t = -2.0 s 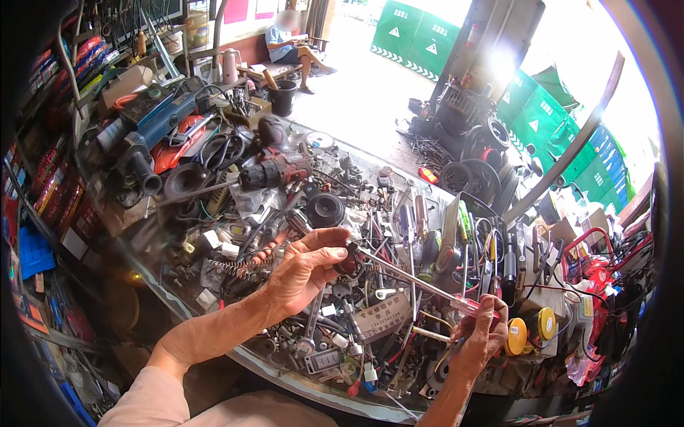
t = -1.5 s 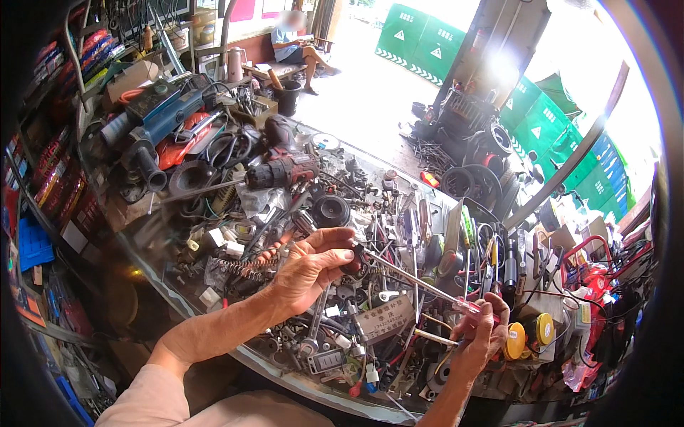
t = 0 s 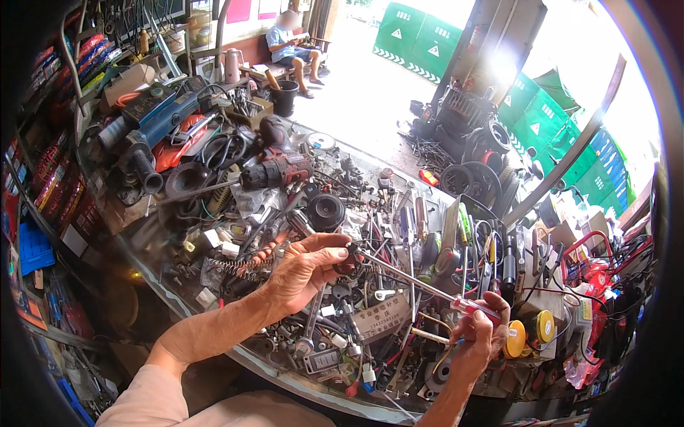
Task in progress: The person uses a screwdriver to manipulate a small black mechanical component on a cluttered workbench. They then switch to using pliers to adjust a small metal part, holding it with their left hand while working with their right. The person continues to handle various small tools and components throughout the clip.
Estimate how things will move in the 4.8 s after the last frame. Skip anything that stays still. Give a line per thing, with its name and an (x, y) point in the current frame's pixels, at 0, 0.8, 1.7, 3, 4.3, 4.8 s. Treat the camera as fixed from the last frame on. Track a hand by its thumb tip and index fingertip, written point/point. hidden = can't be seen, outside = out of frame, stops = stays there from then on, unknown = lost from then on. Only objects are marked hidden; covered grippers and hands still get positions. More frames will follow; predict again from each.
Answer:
long red-handled screwdriver: (438, 294) (463, 286) (399, 290) (399, 290) (402, 282) (420, 287)
small black mechanical component: (347, 262) (349, 265) (375, 305) (383, 322) (337, 241) (332, 240)
left hand: (341, 252)/(347, 240) (342, 251)/(349, 238) (368, 300)/(376, 293) (370, 318)/(378, 309) (329, 228)/(337, 224) (324, 226)/(334, 223)
right hand: (481, 311)/(487, 297) (505, 307)/(501, 300) (381, 321)/(393, 308) (382, 332)/(395, 318) (425, 311)/(437, 302) (457, 316)/(463, 314)

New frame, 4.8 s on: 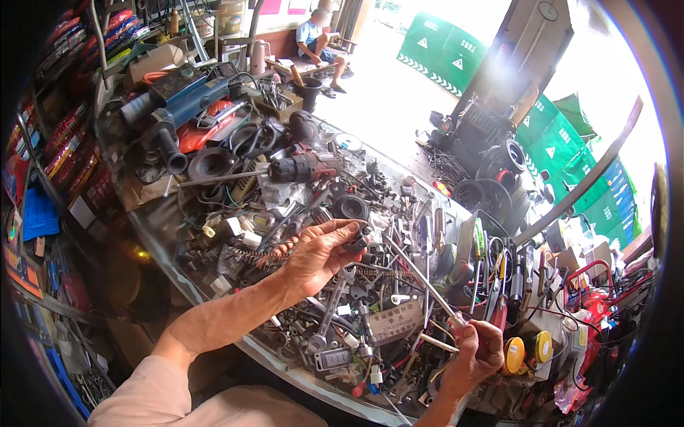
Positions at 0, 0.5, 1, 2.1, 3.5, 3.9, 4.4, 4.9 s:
small black mechanical component: (357, 241) (358, 244) (359, 245) (353, 240) (362, 257) stops
left hand: (351, 226)/(360, 225) (352, 228)/(363, 227) (353, 230)/(362, 226) (348, 223)/(356, 218) (359, 243)/(367, 236) stops
right hand: (467, 327)/(473, 325) (463, 327)/(466, 326) (460, 326)/(465, 325) (465, 327)/(484, 309) (485, 324)/(484, 324) stops

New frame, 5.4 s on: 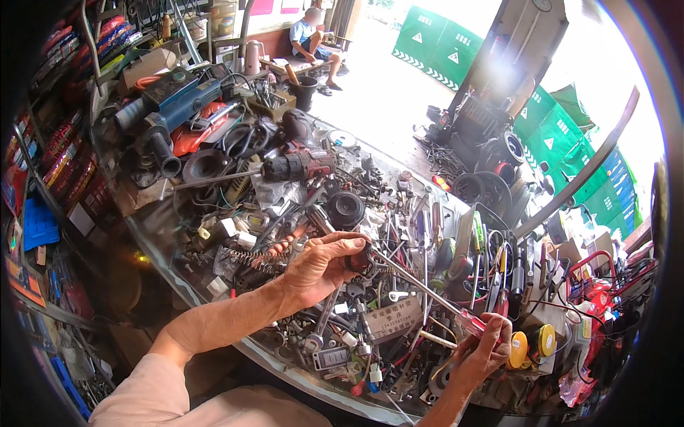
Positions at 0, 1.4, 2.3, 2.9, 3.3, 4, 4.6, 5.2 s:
long red-handled screwdriver: (441, 301) (441, 299) (429, 291) (439, 303) (439, 301) (439, 306) (449, 308) (450, 307)
small black mechanical component: (360, 257) (351, 255) (343, 241) (351, 256) (350, 252) (354, 258) (365, 273) (360, 268)
left hand: (357, 243)/(364, 238) (344, 234)/(353, 232) (338, 222)/(345, 218) (346, 234)/(354, 231) (345, 232)/(352, 231) (351, 240)/(357, 236) (362, 257)/(369, 249) (359, 252)/(366, 245)
right hand: (493, 319)/(488, 316) (487, 315)/(484, 308) (471, 315)/(472, 306) (483, 316)/(483, 311) (481, 313)/(480, 310) (477, 322)/(483, 320) (495, 324)/(505, 316) (487, 323)/(504, 314)

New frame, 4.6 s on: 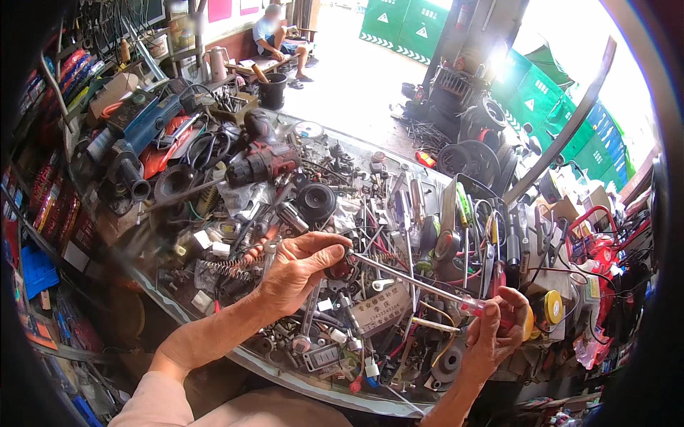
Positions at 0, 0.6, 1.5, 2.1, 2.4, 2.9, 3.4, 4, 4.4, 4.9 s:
long red-handled screwdriver: (438, 291) (440, 290) (442, 295) (454, 349) (422, 351) (413, 352) (416, 355) (402, 354) (402, 356) (400, 365)
small black mechanical component: (342, 266) (336, 262) (332, 265) (339, 254) (327, 224) (334, 159) hidden hidden hidden hidden
lock cylinder with metal latch: (378, 285) (378, 285) (378, 285) (378, 285) (378, 285) (378, 285) (378, 285) (377, 285) (380, 282) (377, 254)
left hand: (336, 250)/(343, 241) (331, 245)/(339, 237) (335, 249)/(342, 244) (339, 243)/(340, 239) (334, 211)/(336, 211) (338, 157)/(335, 156) (369, 239)/(368, 234) (376, 291)/(372, 278) (376, 289)/(368, 276) (376, 266)/(361, 255)
right hand: (489, 304)/(502, 292) (480, 303)/(500, 290) (486, 301)/(505, 289) (519, 302)/(513, 299) (484, 295)/(474, 295) (468, 293)/(460, 296) (467, 297)/(459, 300) (454, 294)/(447, 296) (454, 294)/(447, 297) (440, 298)/(433, 304)

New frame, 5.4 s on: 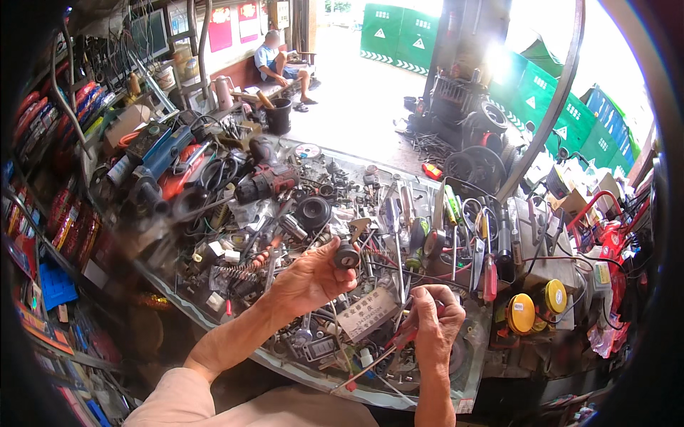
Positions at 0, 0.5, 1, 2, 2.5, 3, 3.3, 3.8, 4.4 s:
long red-handled screwdriver: (385, 355) (389, 351) (405, 330) (476, 251) (455, 253) (452, 255) stops
lock cylinder with metal latch: (347, 252) (351, 254) (349, 249) (337, 247) (332, 255) (329, 252) (313, 238) stops
beige sign card with Chinese text: (368, 314) (368, 314) (368, 314) (368, 314) (368, 314) (368, 314) (360, 316) (376, 325) (427, 288)
left hand: (330, 238)/(352, 249) (334, 245)/(358, 249) (331, 245)/(345, 244) (335, 248)/(333, 238) (328, 250)/(327, 242) (332, 255)/(329, 242) (317, 238)/(314, 229) stops
right hand: (421, 289)/(416, 295) (444, 284)/(434, 291) (483, 279)/(461, 283) (500, 274)/(497, 275) (463, 276)/(467, 274) (455, 285)/(463, 283) (381, 334)/(372, 302) (379, 337)/(371, 296) (443, 287)/(470, 269)

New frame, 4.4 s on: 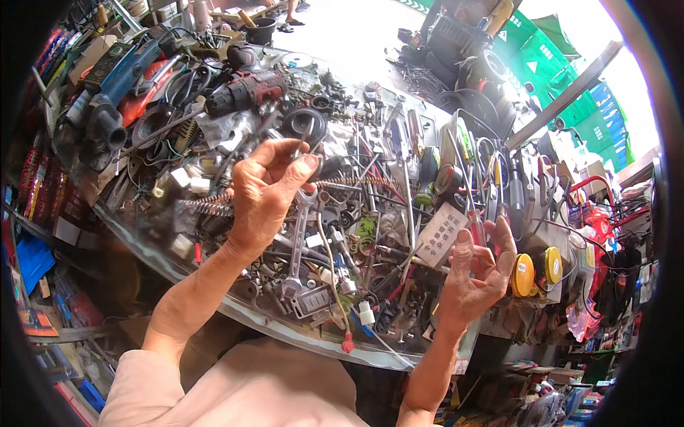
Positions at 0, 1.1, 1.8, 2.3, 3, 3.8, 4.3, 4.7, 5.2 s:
lock cylinder with metal latch: (307, 160) (283, 135) (333, 169) (334, 193) (343, 206) (339, 199) (328, 183) stops
dark flat metal plate: hidden hidden hidden (361, 303) (451, 301) (439, 284) (433, 286) stops
left hand: (313, 158)/(309, 150) (286, 129)/(285, 126) (341, 176)/(331, 155) (339, 205)/(339, 177) (341, 217)/(343, 193) (335, 209)/(340, 186) (331, 196)/(331, 170) (326, 189)/(327, 164) (328, 190)/(329, 162)
right hand: (463, 236)/(495, 221) (353, 283)/(362, 267) (337, 321)/(337, 295) (351, 322)/(351, 304) (449, 311)/(462, 302) (428, 304)/(439, 294) (417, 320)/(422, 307) (432, 319)/(436, 310) (438, 309)/(445, 305)

